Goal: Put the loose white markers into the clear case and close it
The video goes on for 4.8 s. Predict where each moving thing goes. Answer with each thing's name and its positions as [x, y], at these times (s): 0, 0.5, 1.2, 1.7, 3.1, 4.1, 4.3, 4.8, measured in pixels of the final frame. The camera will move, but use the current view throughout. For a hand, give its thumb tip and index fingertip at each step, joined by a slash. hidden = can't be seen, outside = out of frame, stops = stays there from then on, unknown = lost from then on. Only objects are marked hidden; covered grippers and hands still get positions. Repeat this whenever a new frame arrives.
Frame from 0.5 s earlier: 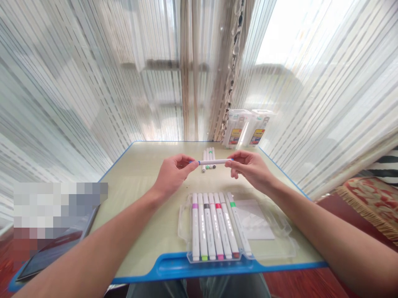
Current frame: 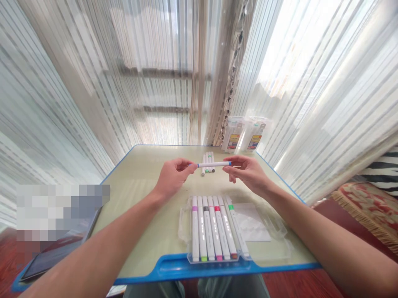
white marker with blue cap: [213, 165] [212, 164] [210, 164] [210, 165] [211, 164] [219, 181] stops
left hand: [199, 165]/[196, 169] [198, 164]/[195, 168] [200, 167]/[196, 166] [199, 167]/[196, 166] [195, 164]/[195, 166] [222, 191]/[223, 180] stops
right hand: [225, 169]/[224, 163] [225, 168]/[223, 163] [224, 169]/[223, 163] [225, 167]/[223, 165] [224, 168]/[223, 164] [218, 181]/[218, 179] stops

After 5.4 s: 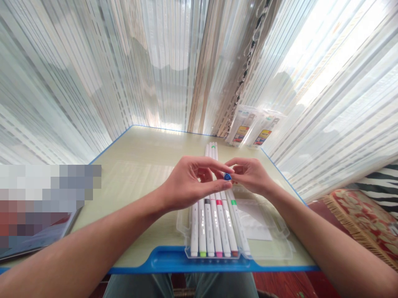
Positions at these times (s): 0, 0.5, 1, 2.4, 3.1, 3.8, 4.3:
white marker with blue cap: [228, 176] [213, 155] [220, 167] [224, 157] [265, 213] [247, 219] [244, 221]
left hand: [233, 187]/[234, 175] [204, 150]/[204, 150] [205, 159]/[207, 159] [211, 139]/[206, 137] [239, 183]/[244, 189] [233, 189]/[239, 193] [232, 189]/[238, 195]
right hand: [223, 174]/[222, 172] [227, 166]/[227, 163] [228, 178]/[232, 171] [233, 172]/[229, 164] [289, 252]/[276, 231] [260, 254]/[251, 236] [255, 258]/[248, 237]

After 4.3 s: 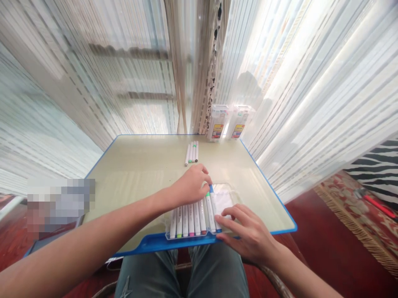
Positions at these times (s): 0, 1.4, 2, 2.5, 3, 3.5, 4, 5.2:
white marker with grey end: [188, 154] [183, 153] [187, 153] [194, 166] [179, 159] [181, 156] [184, 157] [186, 153]
left hand: [206, 185]/[213, 188] [175, 158]/[175, 161] [179, 156]/[180, 158] [193, 173]/[195, 177] [186, 164]/[186, 164] [170, 151]/[170, 154] [177, 156]/[177, 157] [169, 152]/[172, 152]
right hand: [221, 234]/[216, 220] [210, 149]/[207, 151] [200, 149]/[198, 148] [194, 157]/[192, 147] [187, 176]/[184, 162] [193, 161]/[192, 160] [196, 156]/[193, 155] [200, 155]/[196, 149]

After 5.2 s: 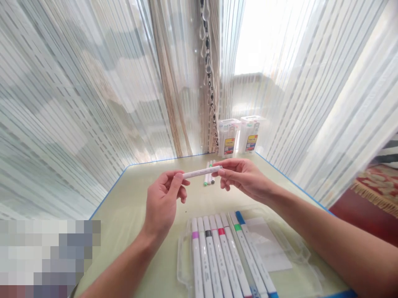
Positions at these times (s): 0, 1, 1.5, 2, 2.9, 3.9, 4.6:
left hand: [182, 173]/[185, 174] [187, 175]/[190, 174] [186, 175]/[187, 172] [188, 178]/[186, 169] [186, 175]/[188, 172] [189, 177]/[189, 172] [191, 179]/[190, 171]
right hand: [219, 172]/[212, 166] [218, 171]/[214, 167] [220, 169]/[217, 167] [220, 170]/[218, 163] [220, 170]/[217, 163] [220, 170]/[218, 166] [222, 167]/[219, 160]

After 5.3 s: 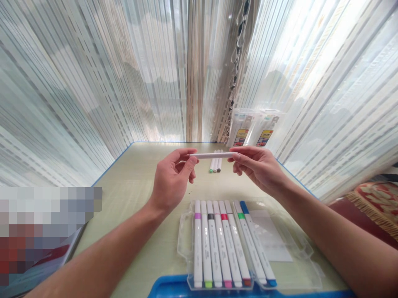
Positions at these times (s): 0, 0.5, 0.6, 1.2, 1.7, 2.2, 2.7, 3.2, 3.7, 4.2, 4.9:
white marker with grey end: [213, 156] [214, 154] [215, 154] [215, 154] [214, 154] [213, 154] [214, 155] [215, 155] [217, 156] [218, 162] [201, 163]
left hand: [198, 157]/[198, 153] [200, 160]/[199, 153] [200, 160]/[199, 152] [199, 158]/[199, 153] [198, 160]/[197, 151] [199, 158]/[198, 154] [199, 157]/[198, 158] [198, 156]/[197, 163] [209, 166]/[208, 153] [217, 172]/[217, 159] [190, 159]/[191, 158]
right hand: [234, 155]/[231, 151] [233, 158]/[231, 150] [234, 158]/[231, 150] [233, 158]/[231, 149] [233, 158]/[230, 150] [234, 156]/[230, 153] [234, 157]/[232, 153] [233, 157]/[231, 152] [231, 156]/[226, 156] [228, 161]/[222, 160] [231, 170]/[223, 158]

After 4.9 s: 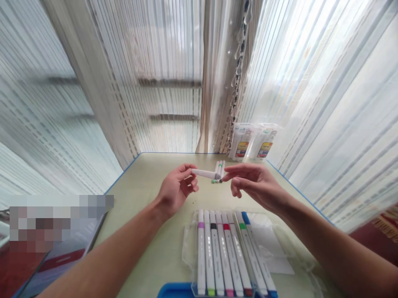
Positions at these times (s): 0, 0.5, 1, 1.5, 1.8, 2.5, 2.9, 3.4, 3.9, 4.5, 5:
white marker with grey end: [205, 174] [198, 177] [199, 177] [217, 185] [216, 177] [211, 175] [209, 184] [214, 192] [214, 192] [208, 175] [258, 201]
left hand: [195, 171]/[196, 170] [197, 174]/[198, 170] [197, 173]/[199, 171] [201, 170]/[202, 174] [201, 169]/[202, 170] [195, 170]/[199, 169] [200, 175]/[204, 177] [209, 183]/[213, 186] [211, 182]/[211, 185] [196, 162]/[191, 166] [229, 178]/[235, 181]
right hand: [232, 182]/[225, 171] [236, 171]/[228, 167] [236, 171]/[228, 168] [231, 172]/[222, 173] [224, 184]/[218, 180] [224, 188]/[221, 178] [221, 201]/[218, 192] [224, 204]/[220, 198] [225, 204]/[222, 199] [231, 192]/[226, 191] [293, 242]/[292, 236]

